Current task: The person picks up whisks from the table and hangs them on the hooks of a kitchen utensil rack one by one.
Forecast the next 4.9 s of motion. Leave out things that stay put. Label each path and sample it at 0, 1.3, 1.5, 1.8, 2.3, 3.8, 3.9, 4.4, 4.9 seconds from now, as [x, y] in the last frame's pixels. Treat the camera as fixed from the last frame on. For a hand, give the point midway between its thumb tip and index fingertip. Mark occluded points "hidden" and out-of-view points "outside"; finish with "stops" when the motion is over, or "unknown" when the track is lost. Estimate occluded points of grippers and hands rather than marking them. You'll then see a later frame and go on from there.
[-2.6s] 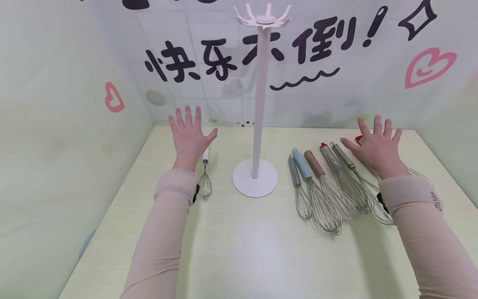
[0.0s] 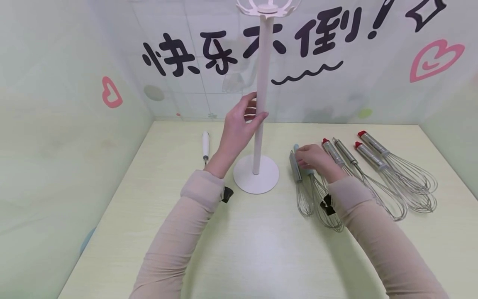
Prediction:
small steel-handled whisk: [300, 183] [294, 182] [293, 182] [291, 176] [292, 161] [302, 114] [302, 112] [305, 100] [310, 82]
left hand: [257, 104] [257, 108] [256, 108] [257, 109] [257, 109] [257, 108] [256, 103] [252, 67] [242, 18]
right hand: [290, 153] [285, 169] [284, 168] [284, 163] [285, 144] [294, 93] [294, 90] [296, 78] [299, 61]

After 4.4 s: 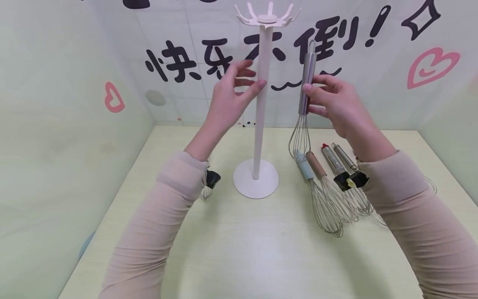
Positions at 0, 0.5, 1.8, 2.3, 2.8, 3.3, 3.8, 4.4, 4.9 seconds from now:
small steel-handled whisk: [304, 105] [309, 87] [301, 79] [301, 79] [304, 78] [297, 79] [289, 82] [280, 85] [285, 85]
left hand: [252, 73] [242, 27] [250, 22] stops
right hand: [295, 84] [297, 67] [290, 63] [290, 63] [293, 60] [286, 63] [279, 71] [272, 77] [274, 79]

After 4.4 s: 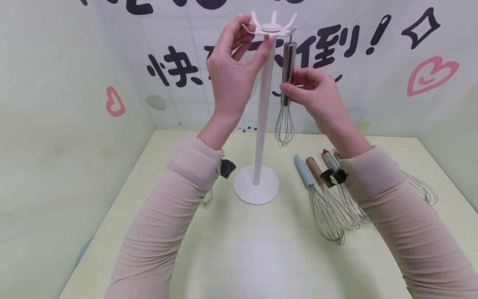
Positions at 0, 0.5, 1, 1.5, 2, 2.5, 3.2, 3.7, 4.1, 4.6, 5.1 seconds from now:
white utensil rack: [263, 111] [264, 112] [263, 113] [263, 112] [263, 112] [259, 112] [254, 110] stops
small steel-handled whisk: [286, 93] [288, 93] [281, 90] [270, 93] stops
left hand: [256, 32] [255, 29] [253, 28] [252, 28] [249, 27] [240, 25] [232, 25] [231, 26] [230, 25] [229, 25] [235, 30]
right hand: [275, 84] [277, 86] [280, 88] [289, 91] [300, 100] [308, 116] [303, 142] [301, 154] [303, 160] [302, 165] [301, 169]

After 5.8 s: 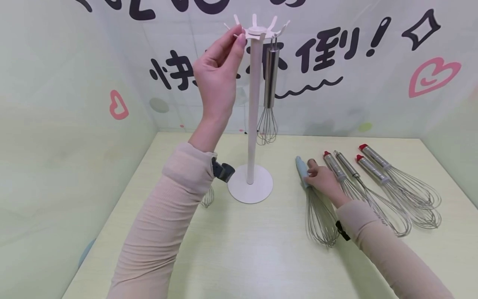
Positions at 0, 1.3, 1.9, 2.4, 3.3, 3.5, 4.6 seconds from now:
white utensil rack: [253, 112] [242, 111] [241, 110] stops
blue-handled whisk: [310, 195] [313, 179] [313, 167] [313, 158] [309, 141] [306, 133] [291, 114]
left hand: [235, 34] [213, 28] [208, 27] [218, 30] [211, 29] stops
right hand: [299, 172] [302, 159] [303, 148] [303, 138] [299, 121] [297, 115] [281, 98]

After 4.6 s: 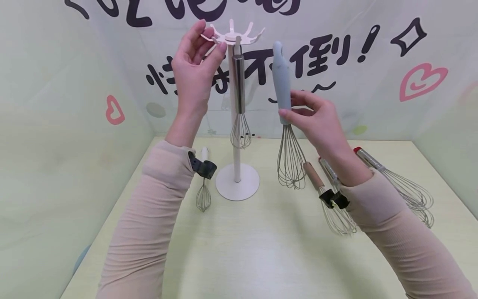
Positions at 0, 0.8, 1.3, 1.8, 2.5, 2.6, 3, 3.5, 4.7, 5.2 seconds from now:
blue-handled whisk: [285, 118] [280, 112] [276, 105] [273, 102] [270, 100] [271, 100] [269, 101] [265, 102] [253, 103] [253, 104]
right hand: [276, 103] [272, 97] [267, 92] [265, 89] [261, 87] [261, 87] [259, 90] [254, 94] [248, 99] [252, 100]

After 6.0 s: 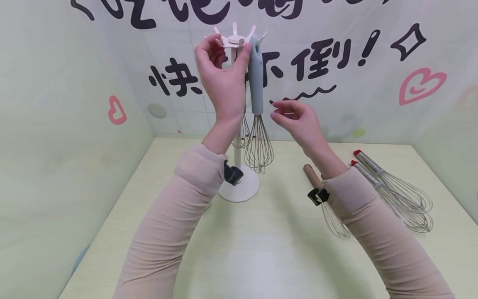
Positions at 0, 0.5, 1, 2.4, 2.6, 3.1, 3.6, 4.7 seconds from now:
white utensil rack: [238, 137] [239, 139] [237, 137] [235, 118] stops
left hand: [229, 42] [229, 40] [224, 38] [213, 34] [212, 34] [211, 36] [214, 39] [216, 40]
right hand: [266, 110] [272, 113] [277, 116] [296, 124] [298, 126] [302, 140] [305, 153] [307, 172]

